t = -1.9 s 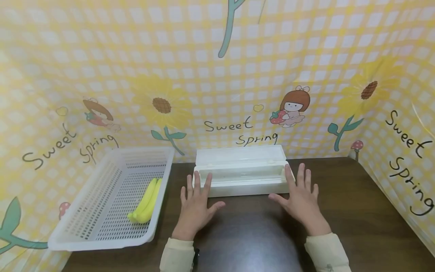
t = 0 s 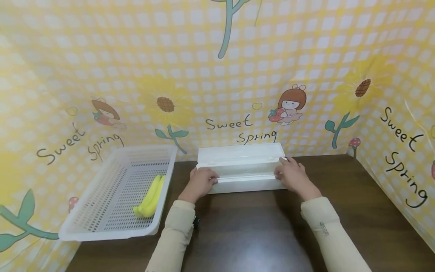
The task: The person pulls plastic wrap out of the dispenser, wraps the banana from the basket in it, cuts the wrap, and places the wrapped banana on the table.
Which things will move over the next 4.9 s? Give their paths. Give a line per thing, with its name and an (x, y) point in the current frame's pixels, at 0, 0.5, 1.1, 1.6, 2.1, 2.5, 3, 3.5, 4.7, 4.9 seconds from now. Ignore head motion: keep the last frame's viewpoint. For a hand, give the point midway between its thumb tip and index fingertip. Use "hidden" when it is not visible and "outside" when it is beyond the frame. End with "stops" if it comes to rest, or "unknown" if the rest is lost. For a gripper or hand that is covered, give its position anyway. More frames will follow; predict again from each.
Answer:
clear plastic wrap: (246, 174) (246, 170) (245, 167) (244, 167) (244, 167) (243, 167) (242, 168) (243, 166) stops
left hand: (211, 179) (211, 176) (211, 167) (209, 165) (210, 164) (209, 168) (203, 173) (206, 170) (204, 166) (205, 165)
right hand: (267, 176) (268, 173) (267, 163) (265, 161) (263, 161) (265, 167) (267, 167) (267, 164) (266, 159) (267, 159)

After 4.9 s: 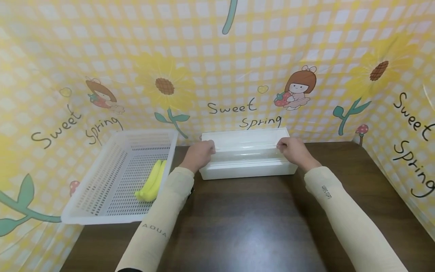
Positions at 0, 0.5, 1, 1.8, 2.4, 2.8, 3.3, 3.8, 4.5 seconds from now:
clear plastic wrap: (245, 151) (246, 149) (246, 147) (246, 145) (247, 144) (247, 142) (247, 140) (247, 139) (247, 136)
left hand: (206, 152) (206, 149) (204, 144) (204, 140) (203, 137) (203, 134) (202, 130) (202, 127) (201, 122)
right hand: (270, 146) (271, 144) (272, 140) (274, 135) (275, 132) (276, 130) (277, 126) (278, 123) (278, 117)

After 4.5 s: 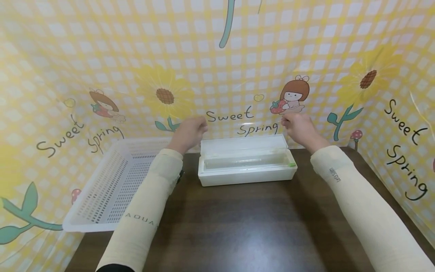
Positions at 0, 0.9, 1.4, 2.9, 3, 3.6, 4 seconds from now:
clear plastic wrap: (245, 142) (245, 138) (245, 136) (245, 131) (244, 131) (245, 128) (245, 126)
left hand: (200, 129) (198, 122) (198, 119) (196, 109) (195, 108) (194, 104) (193, 100)
right hand: (274, 123) (276, 116) (276, 112) (280, 101) (279, 100) (280, 97) (281, 92)

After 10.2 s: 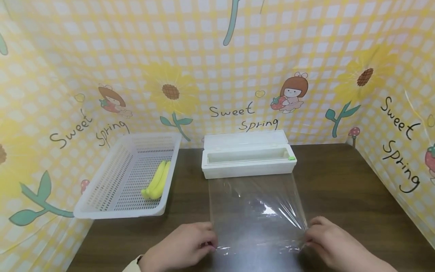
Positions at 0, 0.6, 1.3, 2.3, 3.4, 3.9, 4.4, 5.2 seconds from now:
left hand: (207, 247) (210, 251) (212, 247) (209, 236) (221, 222) unknown
right hand: (297, 243) (288, 246) (283, 242) (277, 232) (270, 218) (279, 180) (276, 154) (277, 155)

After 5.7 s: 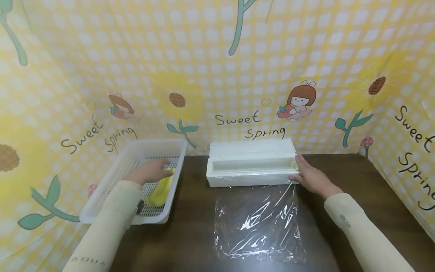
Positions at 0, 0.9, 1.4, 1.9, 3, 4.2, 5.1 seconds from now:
yellow banana bunch: (162, 190) hidden hidden (164, 175) (172, 164) (230, 188) (263, 205)

